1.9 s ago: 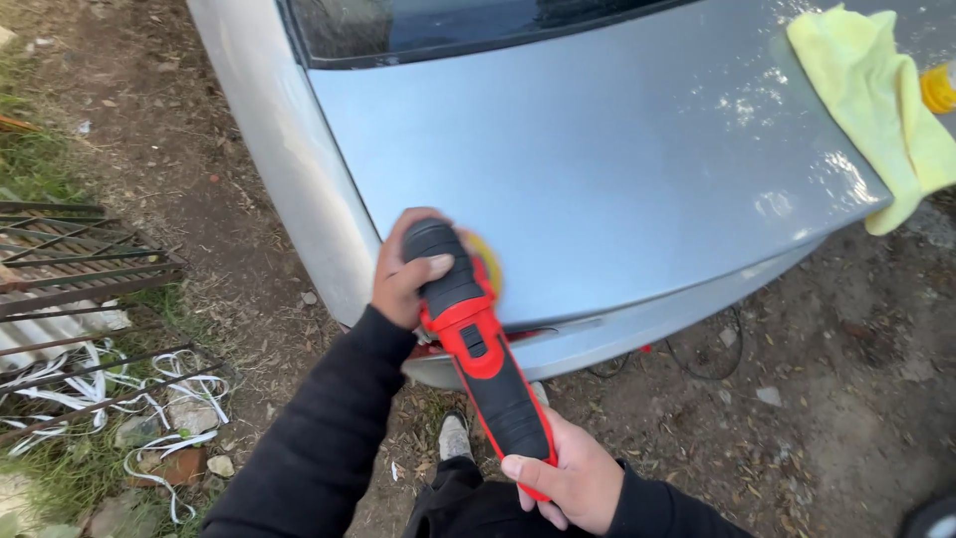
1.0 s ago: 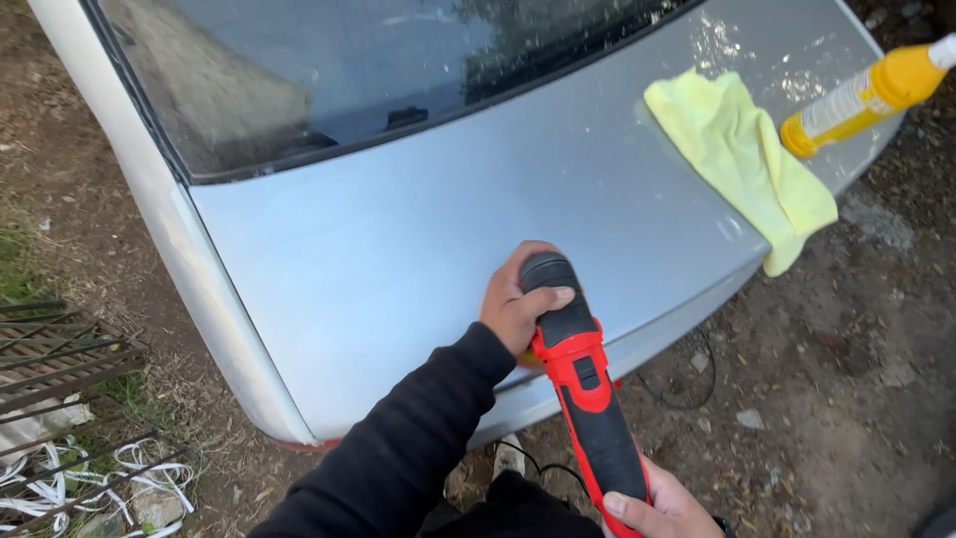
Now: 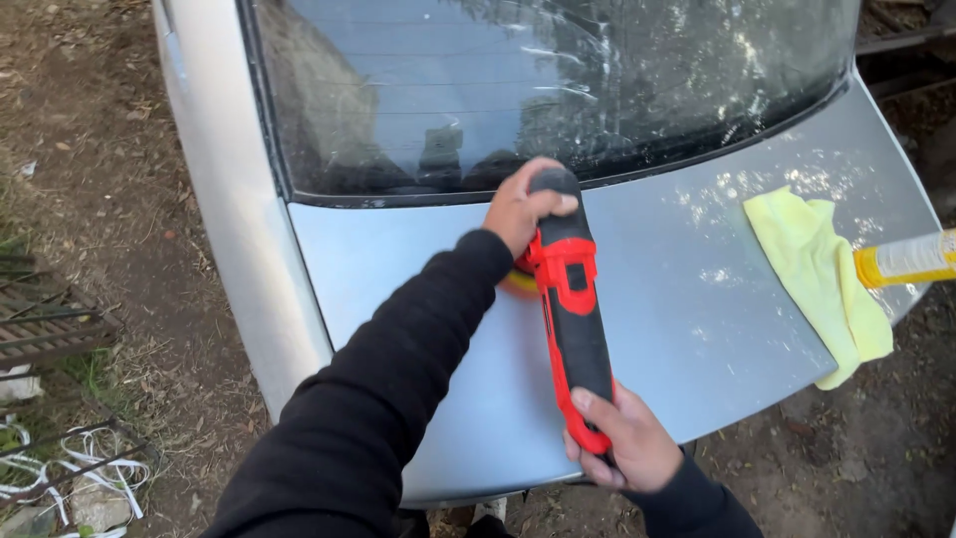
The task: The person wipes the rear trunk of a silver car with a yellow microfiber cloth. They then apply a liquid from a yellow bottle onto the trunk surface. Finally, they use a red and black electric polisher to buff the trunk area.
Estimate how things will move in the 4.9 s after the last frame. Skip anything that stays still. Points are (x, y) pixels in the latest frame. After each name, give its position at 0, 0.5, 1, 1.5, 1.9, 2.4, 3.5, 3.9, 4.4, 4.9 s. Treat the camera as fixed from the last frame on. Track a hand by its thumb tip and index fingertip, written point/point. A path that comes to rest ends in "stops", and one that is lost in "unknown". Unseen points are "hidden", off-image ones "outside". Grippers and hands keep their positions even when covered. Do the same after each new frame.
red and black electric polisher: (572, 299) (582, 445) (581, 456) (532, 305) (507, 328) (546, 484) (450, 279) (470, 404) (511, 492) (485, 370)
left hand: (567, 202)/(564, 179) (564, 369)/(560, 330) (567, 380)/(565, 342) (528, 210)/(528, 188) (490, 234)/(492, 205) (518, 414)/(517, 370) (427, 183)/(429, 158) (427, 317)/(431, 278) (467, 432)/(465, 388) (441, 288)/(443, 257)
right hand: (581, 393)/(567, 398) outside/(589, 491) (584, 526)/(580, 472) (538, 406)/(527, 408) (528, 433)/(517, 433) outside/(551, 522) (468, 376)/(466, 382) (504, 514)/(493, 478) outside/(531, 510) (516, 475)/(515, 430)

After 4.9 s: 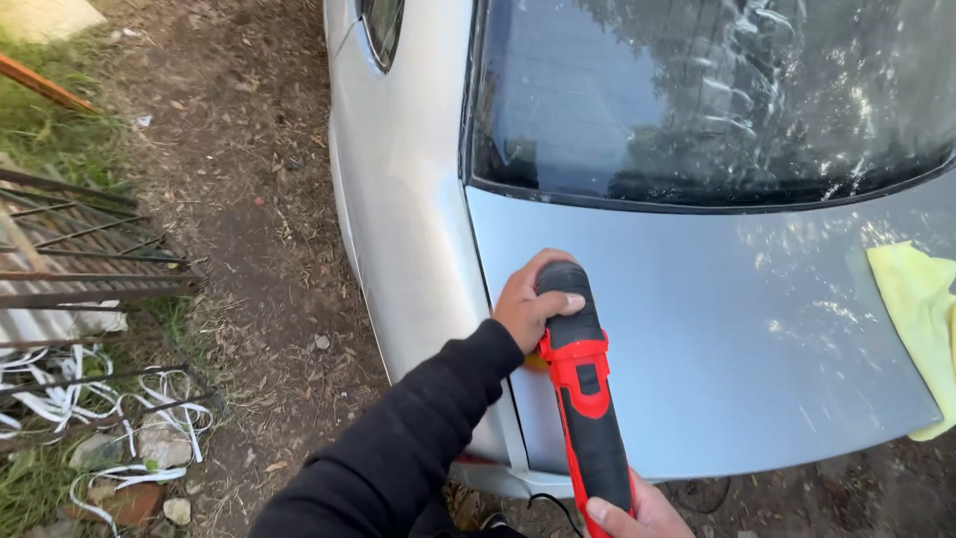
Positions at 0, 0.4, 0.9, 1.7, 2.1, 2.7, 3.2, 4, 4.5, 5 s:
red and black electric polisher: (586, 389) (552, 300) (547, 316) (609, 534) (737, 514) (538, 463) (631, 434) (551, 367) (579, 360) (667, 330)
left hand: (575, 302)/(576, 274) (538, 210)/(543, 186) (533, 226)/(536, 201) (583, 445)/(580, 400) (749, 428)/(735, 393) (515, 375)/(519, 336) (635, 349)/(636, 320) (544, 281)/(546, 258) (580, 274)/(584, 252) (683, 245)/(679, 231)
right hand: (594, 499)/(588, 456) (550, 396)/(549, 384) (558, 418)/(549, 413) outside outside outside/(563, 504) outside/(625, 493) (549, 510)/(556, 422) (563, 498)/(569, 433) (644, 455)/(648, 416)

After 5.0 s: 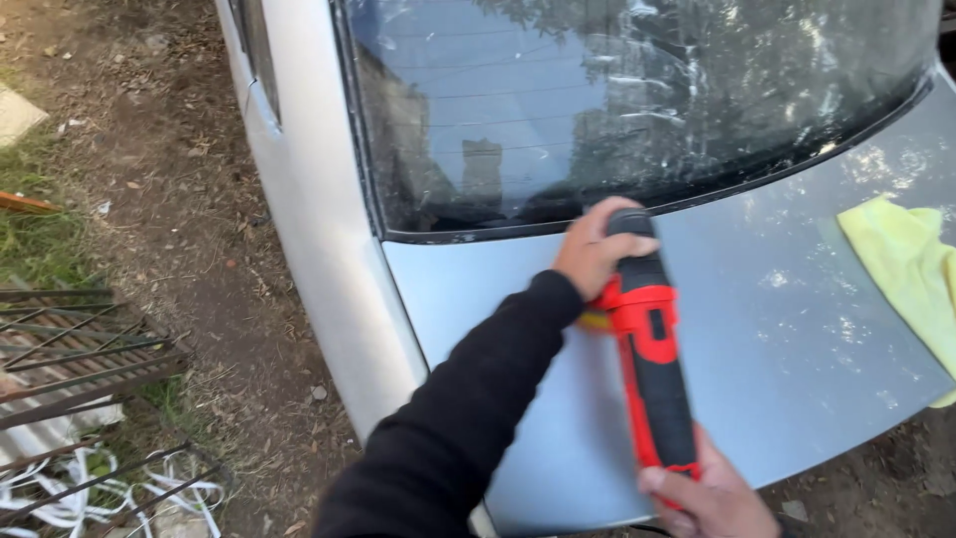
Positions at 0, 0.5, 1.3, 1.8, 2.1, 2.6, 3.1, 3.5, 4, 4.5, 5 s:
red and black electric polisher: (653, 336) (464, 332) (651, 320) (619, 389) (547, 410) (488, 386) (508, 343) (587, 318) (707, 367) (604, 396) (490, 430)
left hand: (653, 246)/(648, 228) (430, 250)/(437, 221) (641, 231)/(645, 209) (604, 294)/(607, 268) (520, 320)/(523, 290) (451, 299)/(453, 268) (483, 258)/(490, 228) (570, 231)/(576, 209) (700, 272)/(691, 252) (591, 301)/(589, 278) (450, 336)/(459, 307)
right hand: (651, 474)/(651, 423) (495, 467)/(494, 397) (663, 452)/(676, 407) (676, 532)/(658, 467) outside/(591, 487) (541, 519)/(539, 447) (542, 483)/(548, 409) (609, 450)/(617, 389) (730, 464)/(719, 421) (635, 500)/(629, 437) outside/(534, 461)

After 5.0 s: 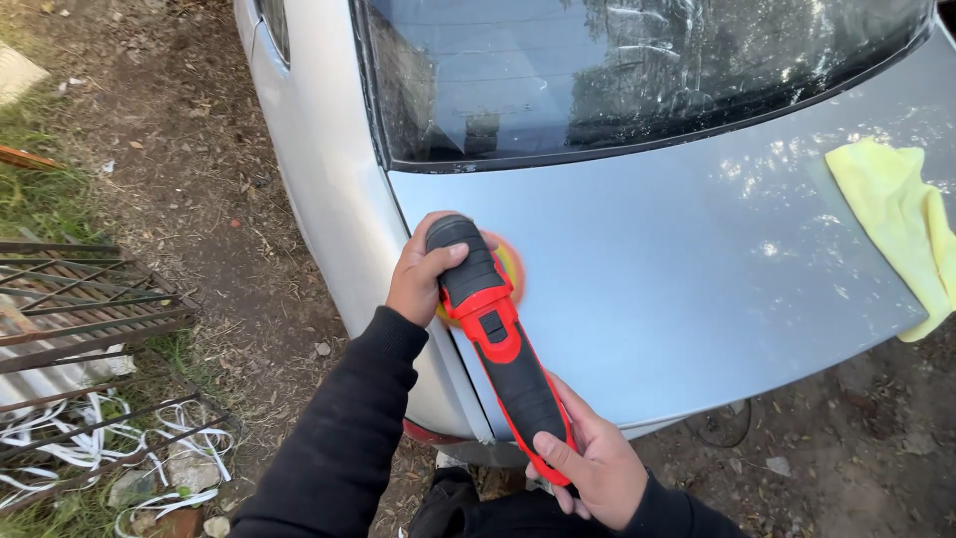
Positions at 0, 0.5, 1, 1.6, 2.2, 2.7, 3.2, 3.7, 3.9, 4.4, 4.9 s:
red and black electric polisher: (497, 336) (535, 366) (635, 361) (695, 408) (572, 438) (586, 463) (543, 463) (588, 494) (617, 483) (707, 421) (647, 254)
left hand: (459, 246)/(467, 223) (494, 279)/(498, 249) (607, 273)/(606, 246) (682, 320)/(675, 296) (517, 362)/(512, 326) (527, 395)/(521, 351) (495, 381)/(494, 339) (540, 411)/(539, 367) (585, 398)/(584, 355) (687, 327)/(684, 301) (631, 152)/(630, 139)
right hand: (541, 433)/(538, 371) (585, 469)/(578, 394) (676, 468)/(665, 400) (726, 504)/(713, 444) outside/(612, 449) outside/(633, 470) outside/(588, 477) outside/(623, 513) outside/(640, 513) outside/(718, 471) (702, 353)/(671, 320)

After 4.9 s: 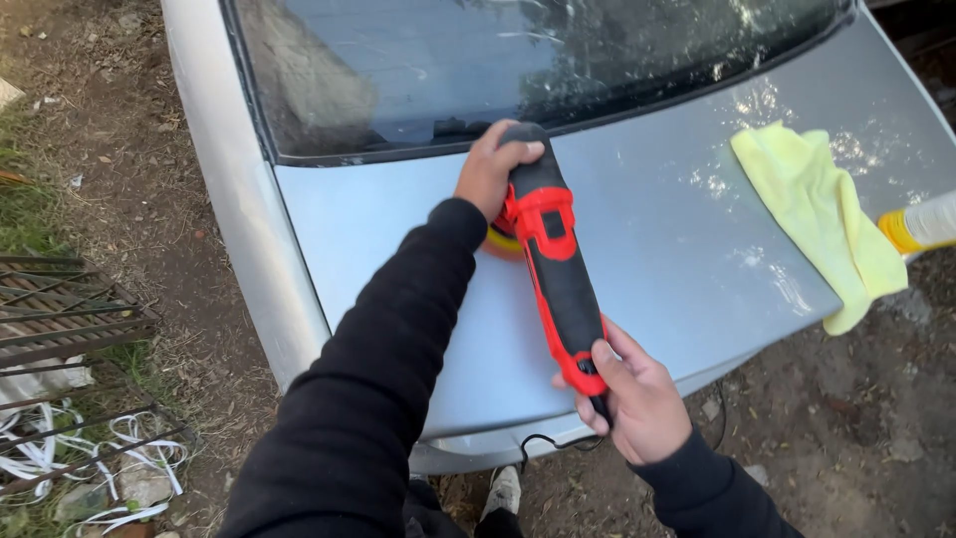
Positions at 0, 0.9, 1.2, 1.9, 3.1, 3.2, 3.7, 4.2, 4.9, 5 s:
red and black electric polisher: (553, 247) (585, 471) (572, 439) (460, 266) (474, 450) (488, 466) (671, 434) (616, 408) (427, 361) (472, 359)
left hand: (531, 146)/(536, 134) (532, 386)/(528, 355) (520, 357)/(520, 330) (408, 168)/(416, 155) (404, 379)/(406, 350) (418, 399)/(419, 368) (659, 370)/(647, 345) (601, 331)/(597, 313) (378, 275)/(390, 255) (430, 269)/(441, 251)
right hand: (602, 345)/(584, 314) (628, 516)/(616, 478) (618, 497)/(600, 460) (519, 361)/(509, 339) outside/(538, 495) outside/(552, 509) (721, 533)/(700, 483) (643, 527)/(641, 452) (469, 494)/(477, 407) (504, 493)/(514, 412)

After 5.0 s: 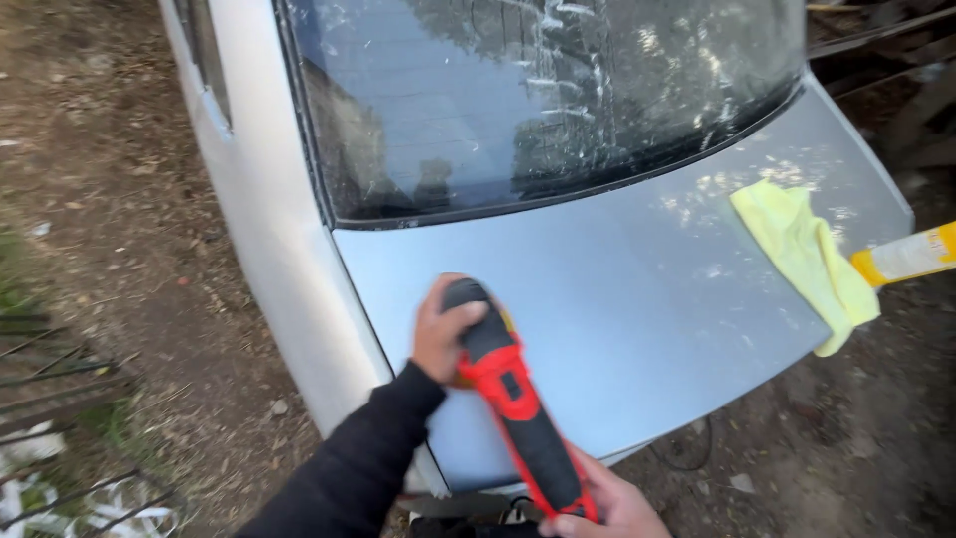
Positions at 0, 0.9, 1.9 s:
red and black electric polisher: (514, 392) (504, 306) (590, 276)
left hand: (473, 307)/(477, 289) (468, 223)/(467, 212) (580, 191)/(579, 186)
right hand: (559, 521)/(549, 439) (550, 425)/(562, 367) (611, 390)/(627, 354)

